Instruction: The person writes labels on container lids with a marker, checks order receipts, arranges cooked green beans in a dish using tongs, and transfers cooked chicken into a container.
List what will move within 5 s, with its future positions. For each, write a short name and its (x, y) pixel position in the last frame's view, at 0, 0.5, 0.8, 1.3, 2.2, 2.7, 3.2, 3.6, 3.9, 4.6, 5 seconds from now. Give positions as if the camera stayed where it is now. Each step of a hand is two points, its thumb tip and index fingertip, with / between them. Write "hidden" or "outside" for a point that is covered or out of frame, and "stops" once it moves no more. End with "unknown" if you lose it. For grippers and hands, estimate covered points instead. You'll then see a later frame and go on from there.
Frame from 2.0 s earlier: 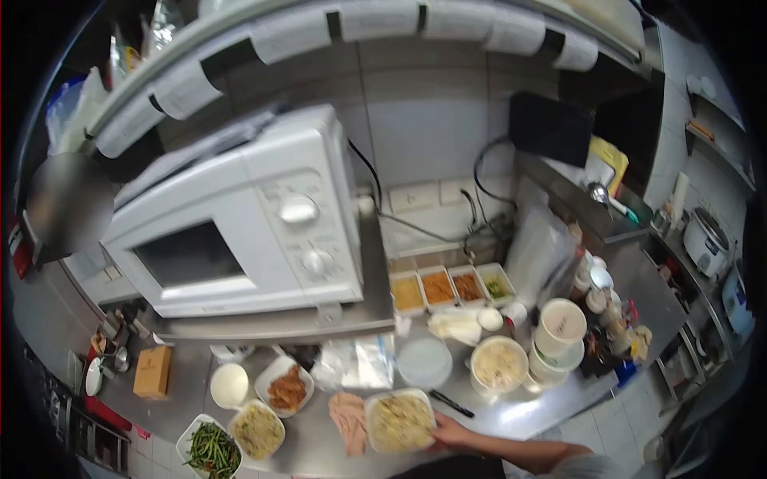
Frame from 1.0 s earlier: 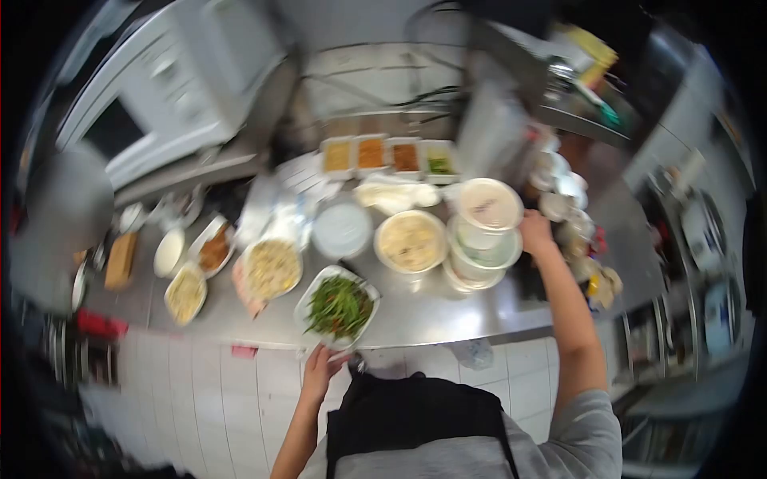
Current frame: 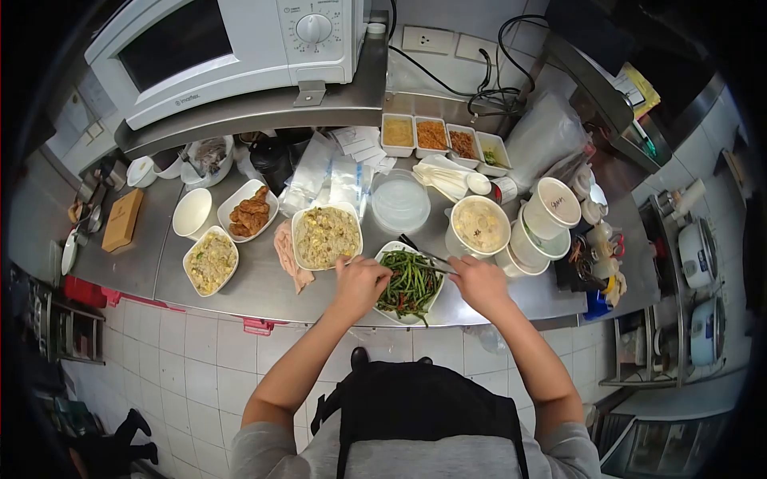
metal tongs: (436, 263) (418, 253) (426, 284) (427, 271) (420, 286) (434, 280) (430, 270) (429, 276) (420, 263) (414, 249) (430, 281)
left hand: (386, 280)/(387, 275) (365, 291)/(365, 279) (367, 293)/(365, 287) (387, 270)/(389, 260) (354, 279)/(360, 273) (367, 290)/(374, 283) (350, 288)/(356, 281) (349, 287)/(355, 280) (351, 287)/(357, 280) (343, 289)/(350, 283) (350, 290)/(356, 283)
right hand: (457, 278)/(459, 267) (440, 266)/(440, 263) (439, 300)/(444, 292) (432, 283)/(438, 285) (432, 298)/(437, 293) (443, 299)/(450, 301) (445, 292)/(448, 287) (439, 291)/(442, 292) (427, 275)/(435, 281) (429, 268)/(432, 265) (442, 301)/(449, 295)

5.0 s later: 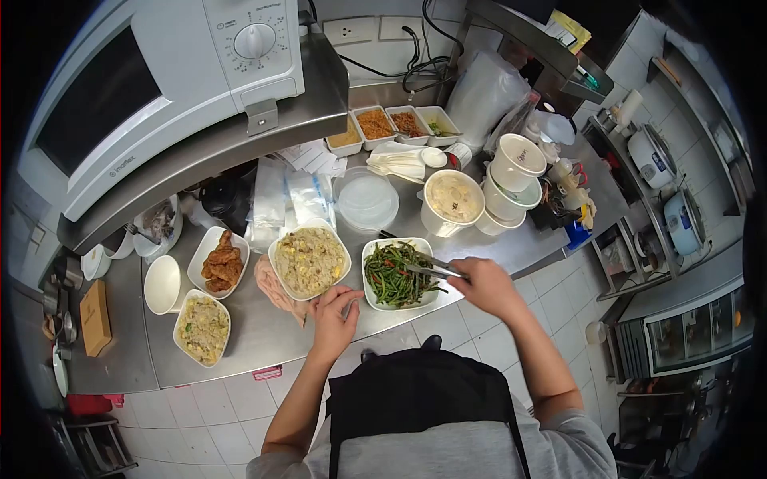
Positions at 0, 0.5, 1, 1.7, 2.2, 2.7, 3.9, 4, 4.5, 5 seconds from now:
white square dish of green beans: (399, 273) (399, 273) (399, 273) (399, 273) (399, 273) (399, 273) (431, 299) (432, 298) (427, 295) (417, 292)
metal tongs: (434, 268) (446, 279) (447, 261) (559, 156) hidden hidden hidden hidden hidden hidden
peach cleaning cloth: (277, 289) (277, 289) (277, 289) (262, 288) (287, 347) (507, 263) (457, 256) (462, 258) (480, 271) (472, 281)
left hand: (357, 305)/(360, 296) (359, 310)/(363, 302) (357, 310)/(360, 301) (244, 305)/(242, 304) (244, 341)/(245, 332) (378, 294)/(363, 286) (399, 310)/(407, 293) (400, 311)/(407, 294) (399, 318)/(401, 299) (397, 317)/(395, 300)
right hand: (452, 283)/(455, 275) (472, 278)/(472, 280) (466, 273)/(465, 258) (567, 166)/(569, 156) (560, 157)/(560, 156) (493, 244)/(492, 242) (442, 270)/(450, 267) (448, 275)/(457, 272) (457, 280)/(467, 282) (446, 264)/(453, 265)

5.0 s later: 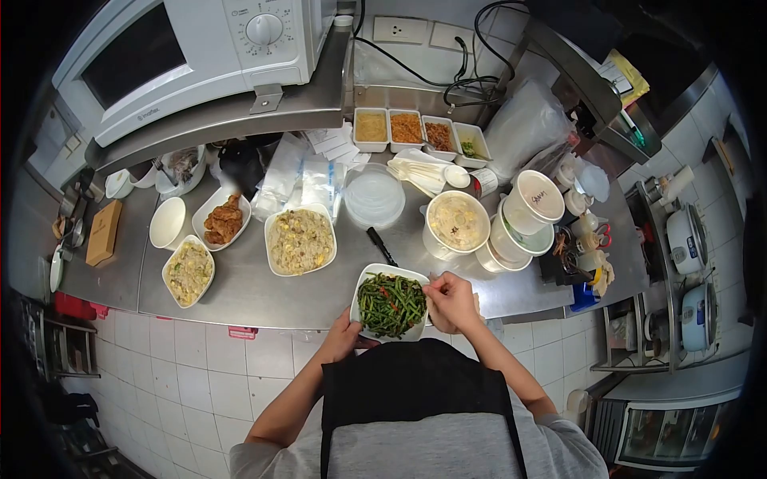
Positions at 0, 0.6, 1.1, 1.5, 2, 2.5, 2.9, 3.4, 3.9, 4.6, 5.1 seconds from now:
white square dish of green beans: (391, 304) (391, 304) (391, 301) (391, 303) (394, 307) (379, 295) (385, 298) (390, 300) (394, 303) (390, 274) (388, 274)
peach cleaning cloth: (446, 311) (440, 307) (440, 313) (437, 321) (438, 324) (431, 314) (433, 304) (436, 308) (438, 312) (452, 330) (333, 324)
left hand: (361, 322)/(367, 304) (361, 321)/(365, 304) (357, 305)/(363, 306) (370, 270)/(366, 275) (360, 290)/(358, 301) (356, 263)/(352, 268) (352, 275)/(352, 281) (351, 291)/(349, 289) (357, 299)/(348, 293) (356, 292)/(352, 277) (328, 322)/(341, 308)
right hand: (428, 286)/(435, 288) (444, 281)/(444, 277) (433, 281)/(436, 279) (425, 285)/(433, 287) (433, 305)/(439, 308) (407, 272)/(412, 271) (418, 300)/(424, 301) (429, 304)/(435, 307) (432, 305)/(438, 309) (467, 324)/(474, 320) (423, 276)/(427, 272)

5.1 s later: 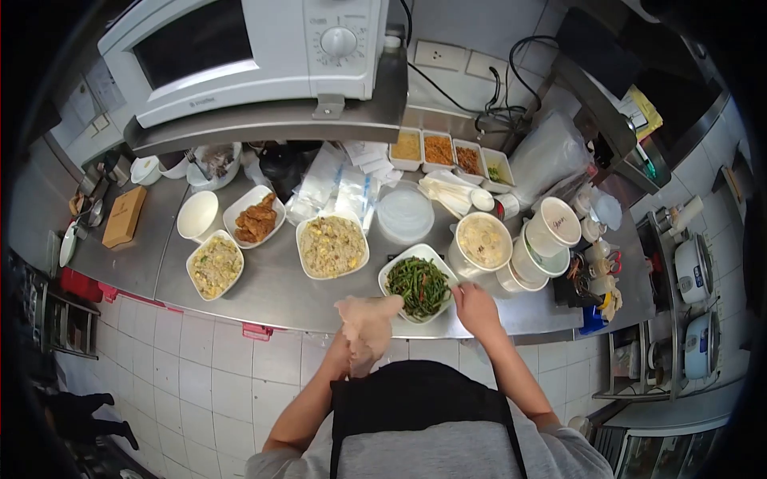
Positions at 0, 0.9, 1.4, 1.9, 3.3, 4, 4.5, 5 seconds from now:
large white square dish of fried rice: (332, 247) (332, 247) (332, 247) (332, 247) (344, 273) (516, 263) (643, 301) (628, 282)
white square dish of green beans: (418, 285) (423, 279) (598, 321) (631, 291) (621, 247) stops
peach cleaning cloth: (367, 327) (409, 329) (389, 300) (399, 296) (392, 307) (377, 309) stops
left hand: (359, 325)/(371, 314) (392, 283)/(414, 284) (429, 325)/(431, 304) (452, 303)/(451, 286) (321, 297)/(324, 284) (423, 232)/(420, 210) (567, 234)/(556, 238) (589, 257)/(574, 234)
right hand: (451, 289)/(455, 285) (462, 302)/(456, 290) (602, 357)/(598, 347) (629, 304)/(628, 306) (400, 275)/(393, 268) (567, 278)/(554, 254) (645, 321)/(647, 317) (627, 294)/(623, 291)

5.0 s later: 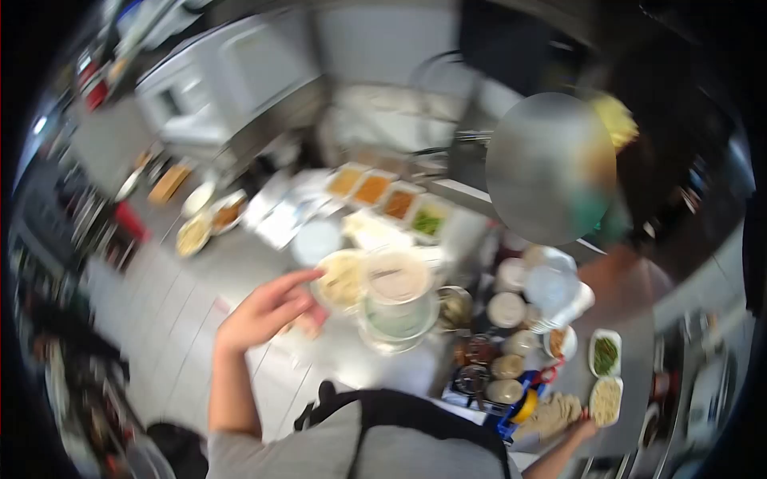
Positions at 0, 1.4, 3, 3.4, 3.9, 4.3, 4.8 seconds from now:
peach cleaning cloth: (300, 319) (312, 310) hidden hidden (280, 310) stops
serving spoon with brown handle: hidden (266, 329) hidden (625, 364) hidden hidden hidden
left hand: (306, 302)/(319, 274) (258, 330)/(260, 330) unknown
right hand: (596, 416)/(595, 411) (266, 340)/(262, 313) unknown

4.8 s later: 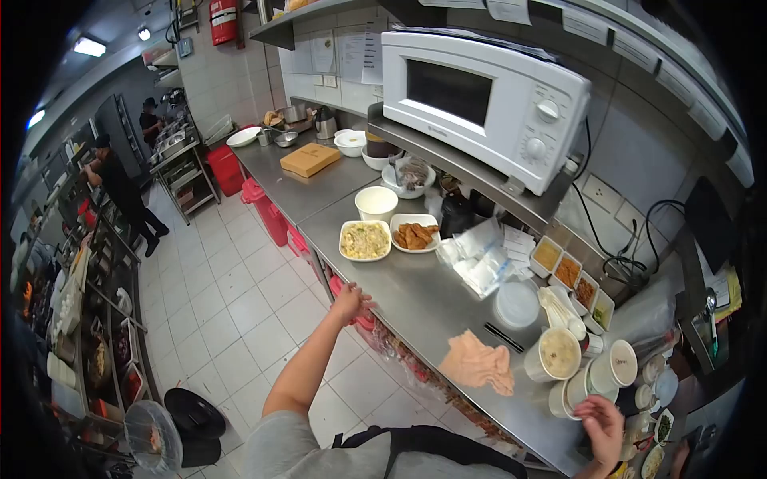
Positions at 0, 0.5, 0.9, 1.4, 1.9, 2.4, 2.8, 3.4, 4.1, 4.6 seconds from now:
white round paper container: (376, 204) (376, 204) (377, 204) (393, 226) (455, 297) (453, 296) (452, 295) (455, 280) (445, 289) (445, 289)
white square chicken dish: (415, 234) (415, 234) (414, 232) (436, 289) (482, 291) (470, 267) (475, 261) (476, 255) (463, 262) (464, 259)
cooked chicken pieces: (415, 236) (415, 236) (414, 235) (432, 293) (480, 297) (462, 279) (452, 289) (450, 277) (443, 288) (443, 288)
left hand: (361, 287)/(364, 287) (333, 227)/(327, 227) (358, 199)/(358, 201) (370, 222)/(390, 220) (440, 295)/(446, 284) (443, 294)/(447, 287) (433, 294)/(448, 287) (436, 285)/(452, 276) (445, 252)/(469, 243) (444, 248)/(471, 237)
right hand: (589, 421)/(593, 398) (414, 319)/(410, 314) (436, 245)/(432, 251) (436, 319)/(440, 316) (479, 329)/(502, 325) (481, 314)/(502, 296) (489, 313)/(509, 290) (490, 309)/(507, 290) (477, 306)/(488, 283) (484, 309)/(493, 287)

